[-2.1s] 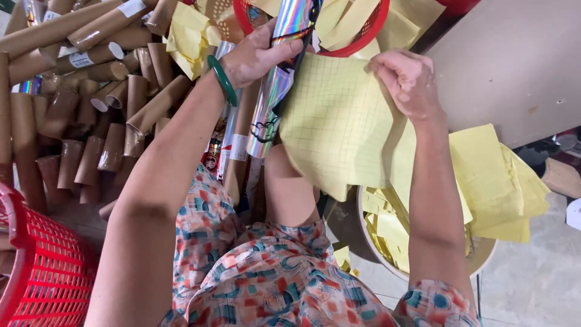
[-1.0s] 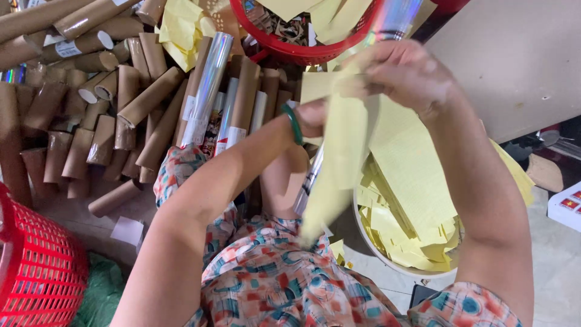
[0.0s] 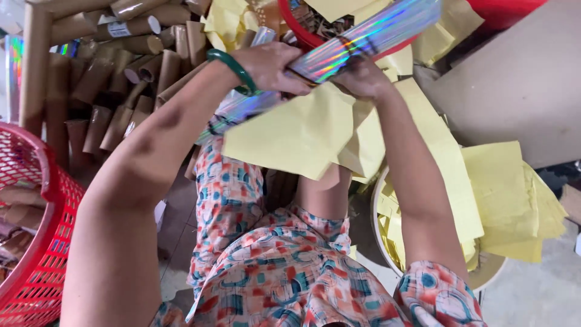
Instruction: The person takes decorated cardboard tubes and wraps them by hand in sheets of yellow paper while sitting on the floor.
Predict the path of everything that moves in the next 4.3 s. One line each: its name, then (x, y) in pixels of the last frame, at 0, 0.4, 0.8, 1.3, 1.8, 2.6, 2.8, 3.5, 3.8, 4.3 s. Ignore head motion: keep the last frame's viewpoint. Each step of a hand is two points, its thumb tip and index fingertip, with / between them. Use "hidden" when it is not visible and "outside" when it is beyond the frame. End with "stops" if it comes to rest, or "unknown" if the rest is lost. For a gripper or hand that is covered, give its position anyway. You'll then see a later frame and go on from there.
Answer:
holographic roll with black and blue print: (313, 68) (228, 62) (322, 118) (246, 149) (258, 153) (244, 137) (239, 123) (261, 150) (275, 155) (277, 177)
yellow grid-backed paper sheet: (295, 132) (291, 118) (292, 177) (271, 174) (278, 179) (275, 150) (270, 137) (268, 162) (280, 159) (289, 149)
left hand: (306, 91)/(299, 62) (239, 73)/(229, 57) (299, 147)/(299, 113) (256, 164)/(254, 138) (265, 172)/(255, 147) (249, 152)/(233, 139) (243, 139)/(226, 124) (262, 160)/(258, 140) (290, 167)/(279, 135) (286, 189)/(296, 162)
right hand: (325, 78)/(325, 62) (381, 90)/(380, 87) (348, 113)/(349, 114) (379, 129)/(379, 129) (372, 119)/(373, 125) (390, 159)/(389, 146) (420, 160)/(412, 148) (371, 162)/(360, 137) (388, 153)/(386, 136) (392, 154)/(393, 149)

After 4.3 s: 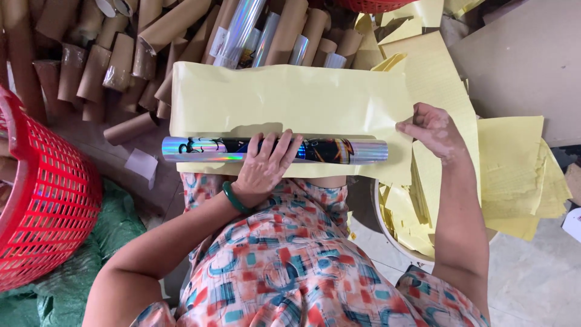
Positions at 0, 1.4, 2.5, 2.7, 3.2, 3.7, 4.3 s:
holographic roll with black and blue print: (275, 150) (293, 136) (288, 131) (281, 127) hidden hidden hidden
yellow grid-backed paper sheet: (289, 116) (287, 106) (291, 100) (276, 100) (280, 124) (279, 139) (278, 132)
left hand: (285, 163)/(298, 135) (215, 153)/(234, 111) (166, 69)/(159, 60) (253, 126)/(245, 92) (260, 130)/(264, 109) (259, 160)/(256, 127) (258, 159)/(242, 125)
right hand: (401, 128)/(402, 122) (360, 158)/(360, 153) (366, 148)/(371, 147) (354, 143)/(366, 134) (336, 157)/(338, 121) (350, 164)/(348, 131) (335, 151)/(349, 116)

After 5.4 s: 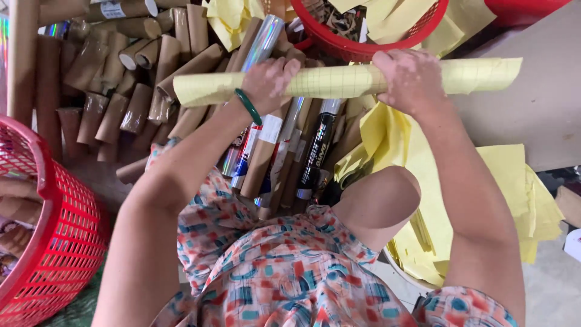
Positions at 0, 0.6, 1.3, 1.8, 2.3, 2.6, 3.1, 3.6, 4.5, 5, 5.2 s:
yellow grid-backed paper sheet: (345, 82) (292, 78) (281, 56) (282, 61) (295, 72) (273, 63) (270, 69) (279, 81) (304, 91) (298, 89) (296, 91)
brown cardboard tube with white label: (269, 129) (269, 129) (269, 129) (269, 129) (269, 129) (269, 129) (299, 116) (321, 152) (314, 185) (338, 181) (322, 183)
left hand: (292, 98)/(294, 65) (308, 54)/(303, 55) (283, 46)/(291, 55) (276, 37)/(285, 47) (288, 45)/(293, 52) (291, 63)/(274, 50) (288, 75)/(264, 55) (291, 60)/(291, 63) (314, 81)/(317, 85) (308, 72)/(312, 78) (307, 77)/(309, 81)
right hand: (379, 96)/(382, 64) (347, 69)/(345, 39) (320, 106)/(329, 99) (320, 121)/(318, 110) (314, 108)/(329, 101) (280, 132)/(290, 112) (288, 123)/(311, 98) (303, 199)/(311, 180) (291, 222)/(293, 199) (300, 226)/(304, 190) (299, 224)/(296, 194)

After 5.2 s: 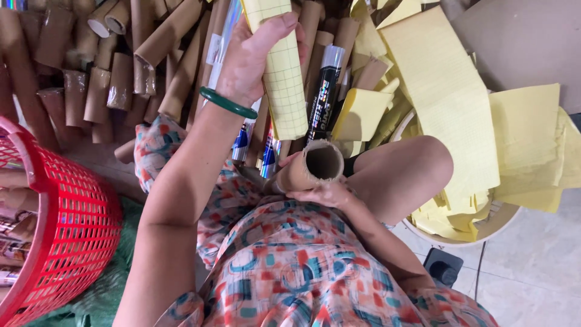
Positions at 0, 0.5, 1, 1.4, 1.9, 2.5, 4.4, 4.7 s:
yellow grid-backed paper sheet: (275, 41) (254, 35) (245, 51) (331, 50) (287, 90) (289, 121) hidden hidden
brown cardboard tube with white label: (307, 169) (266, 161) (261, 164) (261, 159) (264, 164) (260, 152) (319, 69) (341, 77)
left hand: (286, 20)/(291, 24) (266, 13)/(266, 8) (267, 77)/(267, 67) (295, 136)/(302, 84) (288, 145)/(283, 95) (282, 158)/(269, 113) outside (332, 8)/outside
right hand: (296, 194)/(291, 161) (257, 186)/(253, 155) (262, 175)/(254, 144) (262, 172)/(257, 141) (266, 174)/(264, 136) (298, 128)/(303, 106) (311, 74)/(341, 42) (335, 74)/(364, 54)

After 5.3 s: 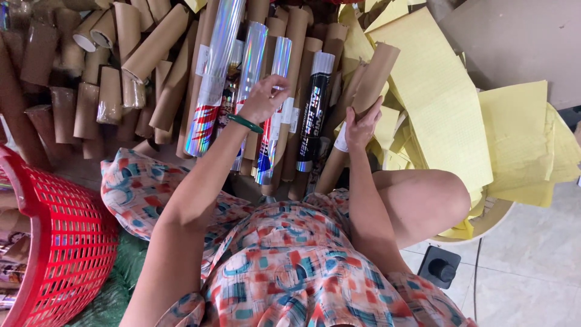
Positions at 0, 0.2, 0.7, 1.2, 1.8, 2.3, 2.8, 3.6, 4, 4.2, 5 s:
brown cardboard tube with white label: (357, 116) (366, 115) (375, 108) (382, 98) (386, 82) stops
short holographic roll with gold picture: hidden hidden (329, 159) (329, 159) (329, 159) (329, 159) (347, 104) (312, 86) (292, 72) (287, 70) (273, 70)
plain brown cardboard tube: (343, 104) (343, 104) (343, 104) (343, 104) (343, 104) (343, 104) (371, 107) (356, 79) (364, 63) (359, 66) (360, 98)
left hand: (288, 91)/(286, 84) (289, 97)/(287, 92) (285, 99)/(285, 96) (284, 100)/(283, 95) (306, 117)/(303, 100) (321, 144)/(328, 130) (332, 111)/(322, 95) (296, 94)/(288, 82) (276, 82)/(268, 71) (272, 80)/(265, 70) (262, 83)/(255, 75)
right hand: (349, 108)/(384, 97) (360, 108)/(394, 96) (364, 105)/(401, 93) (365, 96)/(404, 82) (332, 125)/(336, 111) (329, 145)/(329, 137) (368, 74)/(375, 71) (342, 76)/(376, 45) (350, 24)/outside (351, 5)/(368, 16) (357, 65)/(395, 38)

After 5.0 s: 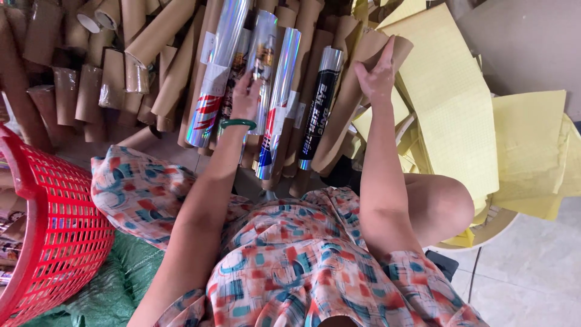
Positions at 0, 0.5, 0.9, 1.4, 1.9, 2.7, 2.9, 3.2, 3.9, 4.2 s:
black holographic roll with white lettering: (320, 109) (320, 109) (320, 109) (320, 104) (331, 84) (282, 62) (284, 62) stops
short holographic roll with gold picture: (261, 71) (237, 68) (265, 82) stops
plain brown cardboard tube: (350, 102) (344, 105) (301, 105) (320, 119) (320, 119) (320, 119) (327, 99) (334, 89) (390, 99) (394, 104)
left hand: (259, 80)/(252, 71) (241, 73)/(232, 62) (301, 127)/(285, 90) (296, 122)/(284, 91) (313, 127)/(308, 112) (286, 106)/(258, 80) (281, 111)/(256, 83) (278, 110)/(256, 84) (275, 105)/(256, 83) (277, 105)/(258, 83)
right hand: (356, 62)/(397, 34) (356, 64)/(392, 39) (318, 59)/(349, 36) (318, 106)/(346, 73) (340, 88)/(343, 63) (325, 99)/(336, 90) (308, 110)/(333, 89) (318, 110)/(342, 86) (384, 86)/(402, 57) (376, 89)/(396, 63)

